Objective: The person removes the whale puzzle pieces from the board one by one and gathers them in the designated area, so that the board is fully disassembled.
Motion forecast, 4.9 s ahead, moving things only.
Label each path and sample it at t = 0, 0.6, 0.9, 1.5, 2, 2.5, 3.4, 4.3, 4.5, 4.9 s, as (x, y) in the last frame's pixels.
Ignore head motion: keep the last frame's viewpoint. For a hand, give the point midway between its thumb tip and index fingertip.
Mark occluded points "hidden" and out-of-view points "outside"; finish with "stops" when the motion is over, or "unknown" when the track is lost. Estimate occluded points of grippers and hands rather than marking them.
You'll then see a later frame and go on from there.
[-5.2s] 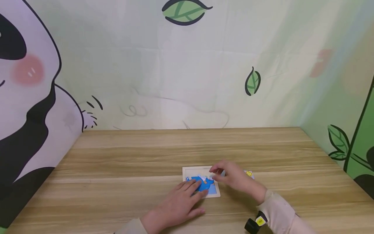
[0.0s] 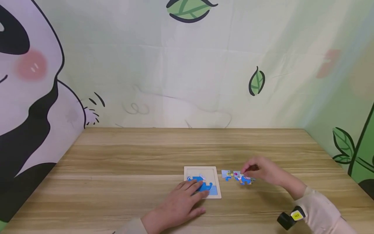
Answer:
blue and white whale tail puzzle piece: (245, 179) (251, 186) (253, 188) stops
right hand: (236, 171) (243, 176) (243, 178) (243, 177) (243, 176) (235, 169) (216, 167) (199, 171) stops

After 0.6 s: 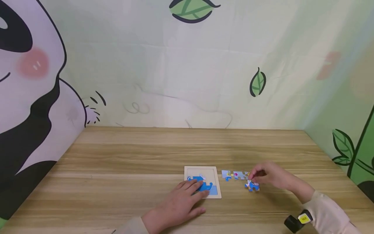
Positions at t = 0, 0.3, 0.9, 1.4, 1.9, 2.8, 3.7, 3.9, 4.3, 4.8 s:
right hand: (243, 176) (244, 178) (243, 177) (243, 177) (235, 169) (216, 167) (200, 171) stops

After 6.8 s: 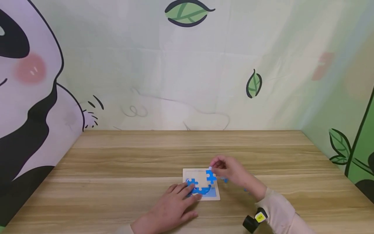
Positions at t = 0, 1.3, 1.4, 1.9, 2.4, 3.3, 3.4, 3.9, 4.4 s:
blue cross-shaped whale body puzzle piece: (211, 176) (226, 179) (227, 181) (231, 185) (236, 190) (239, 193) stops
right hand: (207, 165) (222, 167) (222, 168) (227, 172) (230, 176) (232, 179) (232, 179) (232, 178) (229, 174)

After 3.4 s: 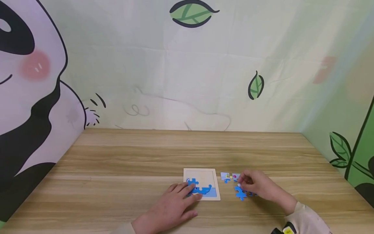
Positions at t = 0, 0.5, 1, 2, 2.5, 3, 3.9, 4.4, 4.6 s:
right hand: (233, 179) (233, 179) (230, 174) (214, 169) (204, 170) (195, 173) stops

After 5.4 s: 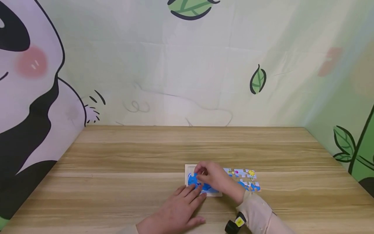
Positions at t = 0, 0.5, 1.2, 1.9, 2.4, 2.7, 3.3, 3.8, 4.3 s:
blue whale head puzzle piece: (193, 178) (193, 176) (206, 170) (222, 174) (228, 179) (230, 183) stops
right hand: (193, 171) (193, 168) (205, 163) (219, 165) (224, 170) (226, 173) stops

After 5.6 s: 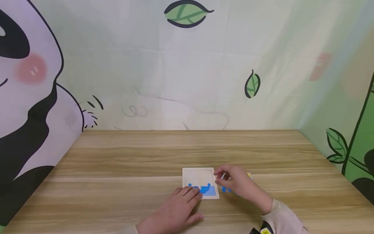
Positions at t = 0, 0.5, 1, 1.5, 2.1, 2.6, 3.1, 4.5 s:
light blue sea corner puzzle piece: (210, 191) (210, 191) (209, 190) (209, 190) (209, 189) (211, 189) (215, 184) (241, 186)
right hand: (211, 174) (207, 179) (205, 183) (205, 183) (205, 181) (208, 178) (212, 174) (233, 176)

